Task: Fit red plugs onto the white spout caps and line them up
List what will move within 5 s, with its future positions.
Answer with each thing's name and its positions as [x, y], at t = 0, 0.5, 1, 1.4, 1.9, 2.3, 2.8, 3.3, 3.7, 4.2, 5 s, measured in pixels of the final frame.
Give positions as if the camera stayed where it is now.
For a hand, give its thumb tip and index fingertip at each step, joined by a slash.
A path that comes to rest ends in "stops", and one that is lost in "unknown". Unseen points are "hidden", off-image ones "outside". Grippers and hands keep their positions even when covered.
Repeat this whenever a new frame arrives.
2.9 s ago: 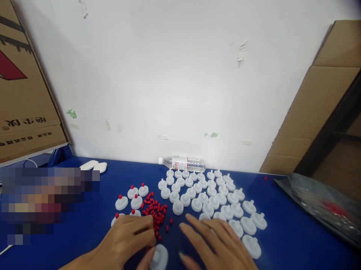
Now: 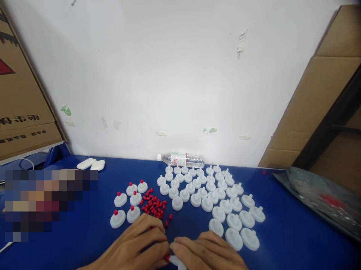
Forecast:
white spout cap: hidden hidden [162, 257] [150, 250] hidden hidden hidden hidden hidden hidden hidden
white spout cap: [207, 204] [207, 204] [207, 204] [203, 209] [191, 230] [189, 228] [186, 242] [185, 255] [180, 259] [159, 261] [132, 250]
white spout cap: [196, 200] [196, 200] [196, 200] [196, 200] [196, 200] [196, 200] [196, 200] [196, 200] [196, 200] [196, 200] [189, 228]

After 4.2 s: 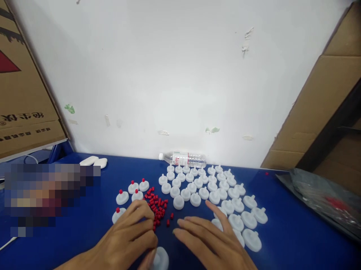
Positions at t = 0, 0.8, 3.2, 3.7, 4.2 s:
white spout cap: [160, 259] [133, 248] hidden hidden hidden
white spout cap: [195, 200] [191, 227] hidden hidden [166, 264]
left hand: [153, 241]/[155, 261] [148, 239]/[154, 236] [162, 251]/[171, 257] unknown
right hand: [190, 251]/[178, 232] [194, 228]/[185, 216] unknown

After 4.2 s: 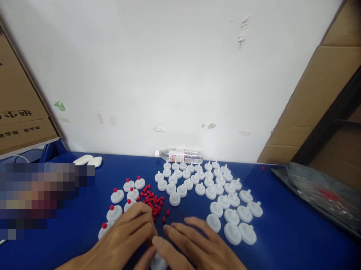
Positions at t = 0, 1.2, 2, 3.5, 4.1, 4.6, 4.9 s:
white spout cap: [216, 208] [216, 208] hidden [193, 217] [192, 217] stops
white spout cap with red plug: [133, 194] [139, 183] hidden [140, 183] stops
left hand: [150, 238]/[158, 248] [134, 197]/[132, 205] [136, 196]/[140, 200] [138, 195]/[142, 203] stops

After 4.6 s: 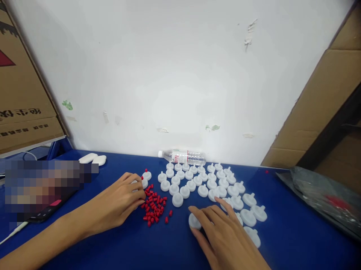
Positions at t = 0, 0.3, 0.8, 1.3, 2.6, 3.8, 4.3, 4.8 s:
white spout cap: [195, 221] [195, 221] [195, 221] [195, 221] [193, 222] [179, 250] [169, 232] [160, 217]
small red plug: hidden hidden hidden hidden hidden [164, 243] [156, 228] [149, 214]
left hand: [143, 197]/[143, 205] [143, 196]/[144, 204] [140, 195]/[139, 199] [142, 196]/[140, 201] [147, 203]/[155, 205] [165, 246]/[173, 241] unknown
right hand: [202, 221]/[189, 209] [200, 221]/[188, 211] [201, 221]/[188, 211] [199, 221]/[191, 213] [198, 223]/[187, 210] [174, 258]/[172, 233] unknown

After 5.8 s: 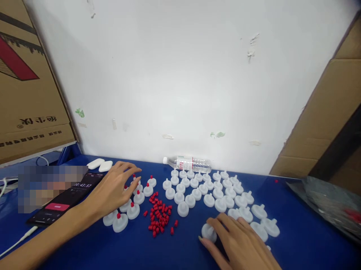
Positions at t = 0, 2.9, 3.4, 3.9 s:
white spout cap: [209, 233] [153, 196] [140, 177] [127, 183]
left hand: [140, 178]/[141, 173] [143, 198]/[145, 202] [137, 170]/[135, 179] [125, 174]/[122, 180]

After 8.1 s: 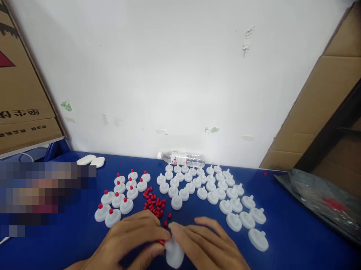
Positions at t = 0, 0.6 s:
white spout cap: [174, 253] [110, 173]
left hand: [159, 232]/[168, 233] [106, 167]/[103, 173]
right hand: [171, 269]/[169, 230] [208, 211]/[204, 197]

